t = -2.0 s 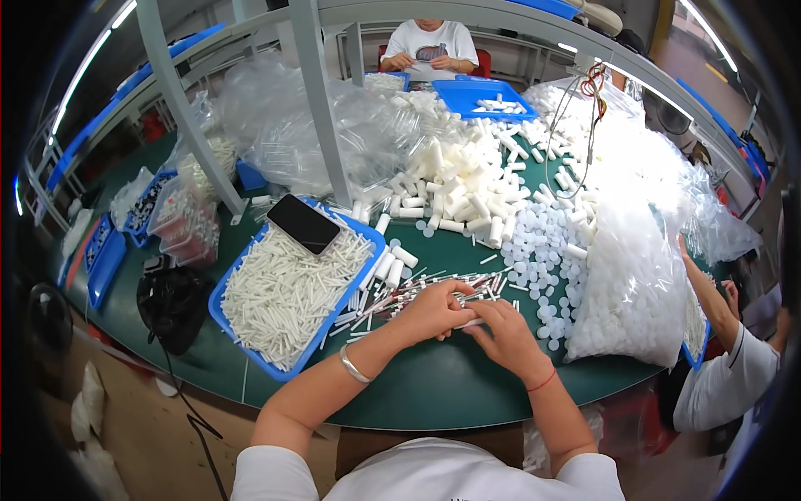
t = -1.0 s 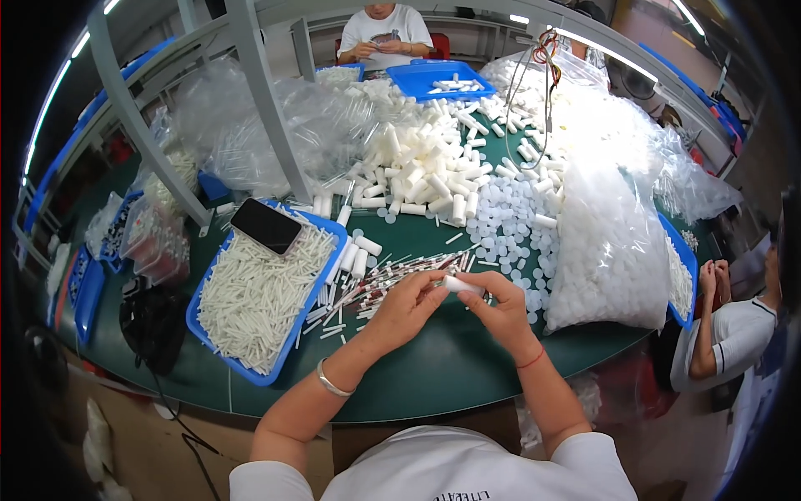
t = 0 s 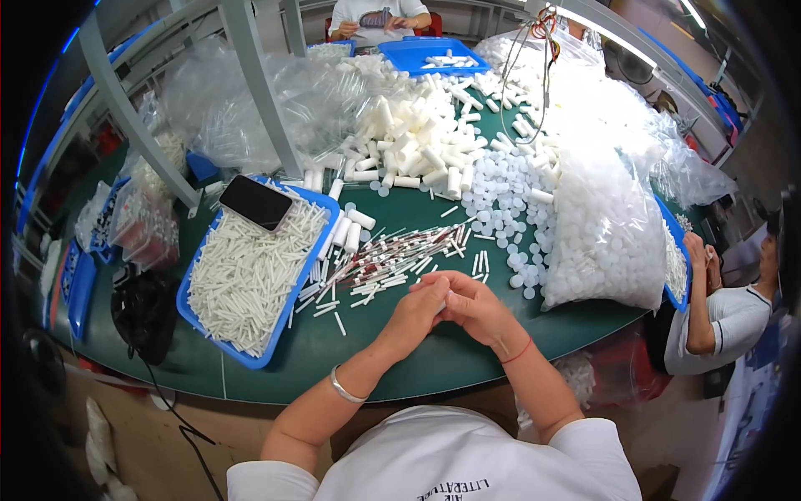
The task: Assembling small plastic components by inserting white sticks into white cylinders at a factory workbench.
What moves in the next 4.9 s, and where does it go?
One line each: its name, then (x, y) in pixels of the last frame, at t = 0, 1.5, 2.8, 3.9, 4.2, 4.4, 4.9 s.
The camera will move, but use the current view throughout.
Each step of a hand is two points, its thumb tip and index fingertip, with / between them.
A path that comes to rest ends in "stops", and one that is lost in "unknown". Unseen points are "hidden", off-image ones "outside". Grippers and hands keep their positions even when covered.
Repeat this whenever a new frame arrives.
white plastic cylinder: (444, 301) (513, 383) hidden hidden hidden hidden hidden
thin red-tipped wire: hidden hidden hidden (374, 234) (397, 235) (417, 236) (433, 269)
thin white stick: hidden hidden hidden hidden hidden (406, 268) (424, 276)
left hand: (440, 279)/(450, 305) (496, 344)/(507, 369) (428, 296)/(429, 286) (427, 286)/(429, 276) (417, 278)/(417, 269) (414, 273)/(418, 264) (423, 282)/(428, 276)
right hand: (447, 296)/(426, 279) (505, 403)/(527, 360) (353, 243)/(348, 239) (384, 231)/(386, 229) (385, 228)/(386, 223) (423, 219)/(417, 211) (444, 261)/(436, 254)

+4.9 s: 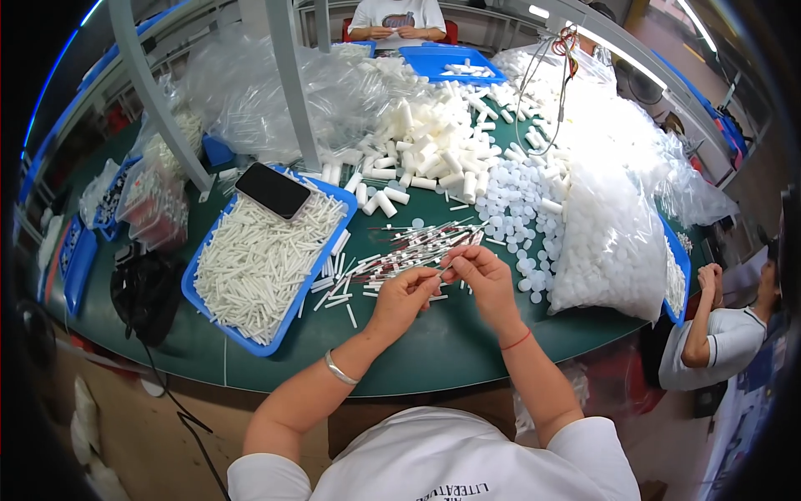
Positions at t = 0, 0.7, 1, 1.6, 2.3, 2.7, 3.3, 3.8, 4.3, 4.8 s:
white plastic cylinder: (386, 204) (386, 204) (386, 204) (386, 204) (386, 204) (386, 204) (386, 204) (386, 204) (382, 210) (443, 261)
translucent round cap: (417, 224) (417, 224) (423, 227) (437, 234) (436, 244) (438, 252) (444, 264) (458, 270) (479, 253) (458, 258)
thin red-tipped wire: (447, 267) (452, 274) (466, 243) (463, 247) (456, 254) (459, 254) (452, 265) hidden hidden hidden
thin white stick: (437, 274) (447, 276) (475, 248) (480, 256) (471, 259) (476, 259) (465, 268) (461, 280) hidden hidden
left hand: (435, 280)/(440, 274) (445, 279)/(444, 281) (439, 243)/(438, 230) (434, 229)/(437, 225) (429, 239)/(436, 234) (433, 249)/(439, 243) (439, 257)/(440, 256) (456, 275)/(453, 265) (379, 211)/(384, 204) (438, 264)/(439, 255)
right hand: (459, 260)/(451, 253) (456, 273)/(453, 271) (481, 252)/(479, 256) (472, 259)/(470, 251) (468, 262)/(468, 253) (471, 262)/(471, 254) (464, 269)/(465, 262) (464, 272)/(461, 273) (487, 253)/(486, 257) (466, 266)/(465, 258)

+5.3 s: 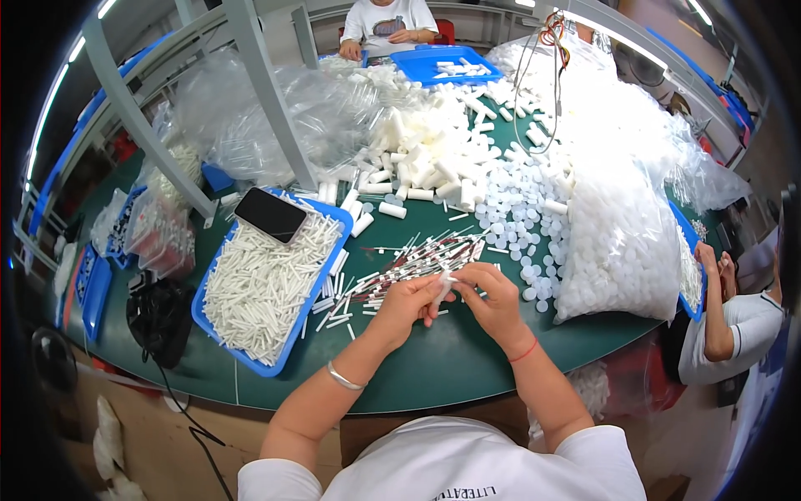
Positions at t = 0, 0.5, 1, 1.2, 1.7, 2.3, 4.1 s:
white plastic cylinder: (441, 289) (437, 292) (451, 283) (452, 281) (466, 268) (440, 302) (476, 353)
left hand: (442, 283)/(453, 283) (433, 295)/(432, 280) (403, 218)/(401, 210) (375, 205)/(376, 195) (446, 282)/(446, 261) (456, 306)/(434, 300) (471, 313)/(484, 345)
right hand: (460, 284)/(459, 274) (456, 294)/(452, 282) (450, 296)/(454, 278) (452, 292)/(458, 277) (469, 278)/(468, 259) (446, 310)/(441, 283) (474, 376)/(483, 322)

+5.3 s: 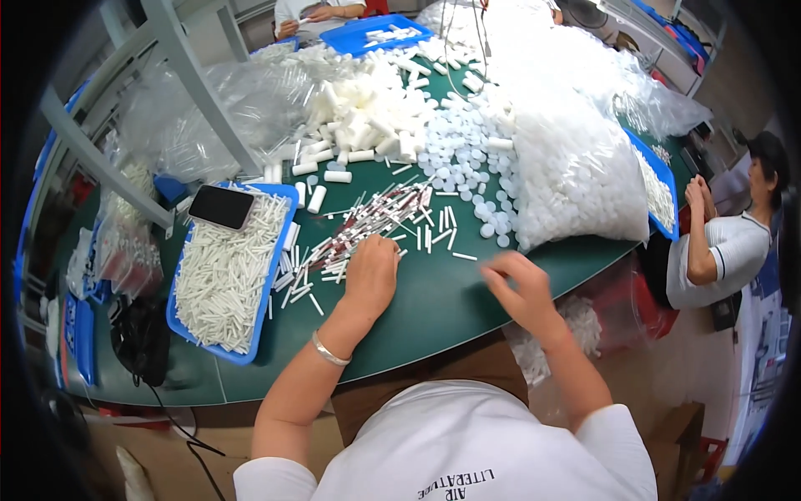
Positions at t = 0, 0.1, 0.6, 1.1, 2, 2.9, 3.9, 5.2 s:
white plastic cylinder: (338, 177) (338, 177) (338, 177) (338, 177) (338, 177) (338, 177) hidden (403, 252)
translucent round cap: hidden hidden hidden hidden hidden (418, 213) (441, 223) hidden
thin red-tipped wire: hidden (408, 225) (419, 223) (419, 237) (481, 192) (438, 217) hidden hidden
thin white stick: hidden (404, 252) (406, 239) (413, 243) hidden (458, 220) hidden hidden
left hand: (395, 257)/(391, 250) (399, 255)/(395, 248) (404, 247)/(404, 236) (411, 248)/(412, 243) (436, 188)/(440, 183) (413, 219)/(416, 205) (359, 184)/(360, 165) (401, 251)/(401, 233)
right hand: (491, 274)/(490, 270) (425, 233)/(428, 228) (425, 205)/(423, 208) (426, 232)/(425, 231) (488, 198)/(481, 196) (450, 221)/(453, 216) (445, 221)/(444, 223) (425, 248)/(415, 235)

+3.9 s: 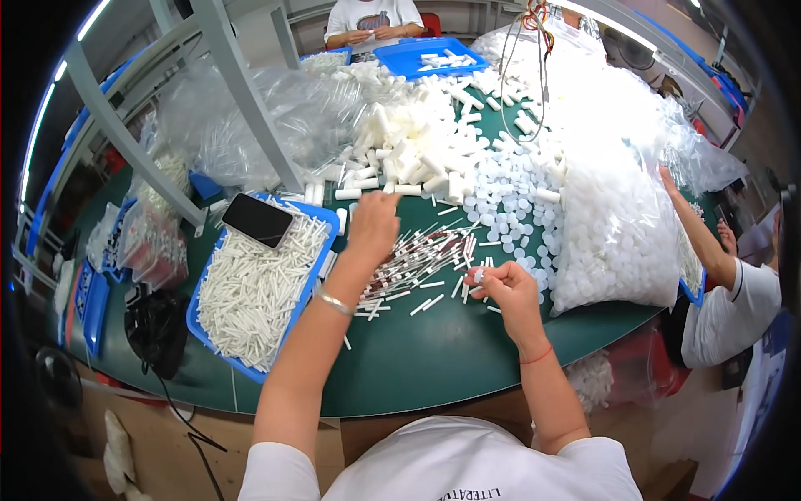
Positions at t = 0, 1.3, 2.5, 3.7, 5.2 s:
white plastic cylinder: hidden (438, 299) (452, 290) hidden (458, 334)
left hand: (400, 219)/(403, 200) (435, 297)/(437, 277) (381, 187)/(378, 170) (447, 302)/(441, 309) (455, 298)/(470, 323)
right hand: (483, 272)/(482, 275) (460, 296)/(452, 284) (456, 302)/(457, 281) (449, 316)/(450, 279) (459, 361)/(466, 306)

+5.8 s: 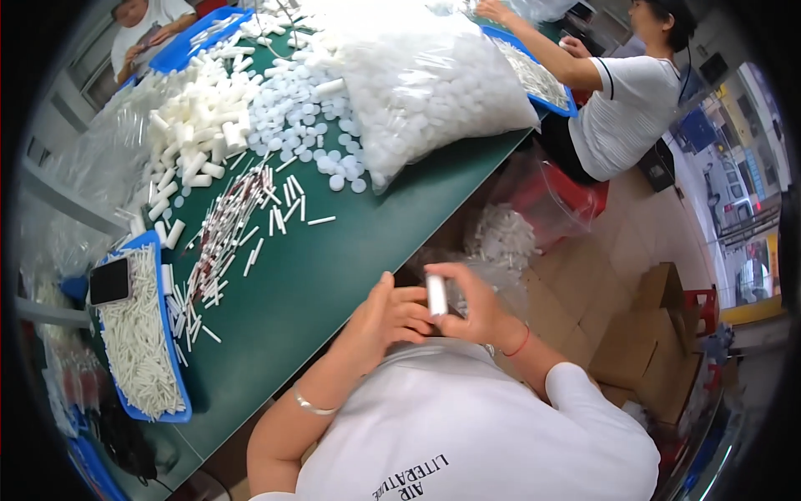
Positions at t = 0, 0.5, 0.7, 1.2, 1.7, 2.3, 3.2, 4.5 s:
thin red-tipped wire: hidden hidden hidden hidden (261, 205) (265, 204) (306, 162) (267, 196)
thin white stick: hidden hidden (260, 234) (259, 229) (259, 223) (264, 225) (289, 182) (293, 191)
left hand: (385, 273)/(423, 292) (270, 253)/(269, 249) (269, 258)/(269, 251) (272, 252)/(267, 240) (255, 234)/(259, 228) (259, 235)/(266, 231) (263, 175)/(263, 170) (242, 202)/(246, 191)
right hand: (439, 317)/(431, 272) (470, 292)/(471, 272) (377, 253)/(370, 239) (201, 235)/(202, 231) (262, 189)/(265, 186) (270, 199)/(270, 195) (295, 167)/(296, 168) (281, 199)/(281, 192)

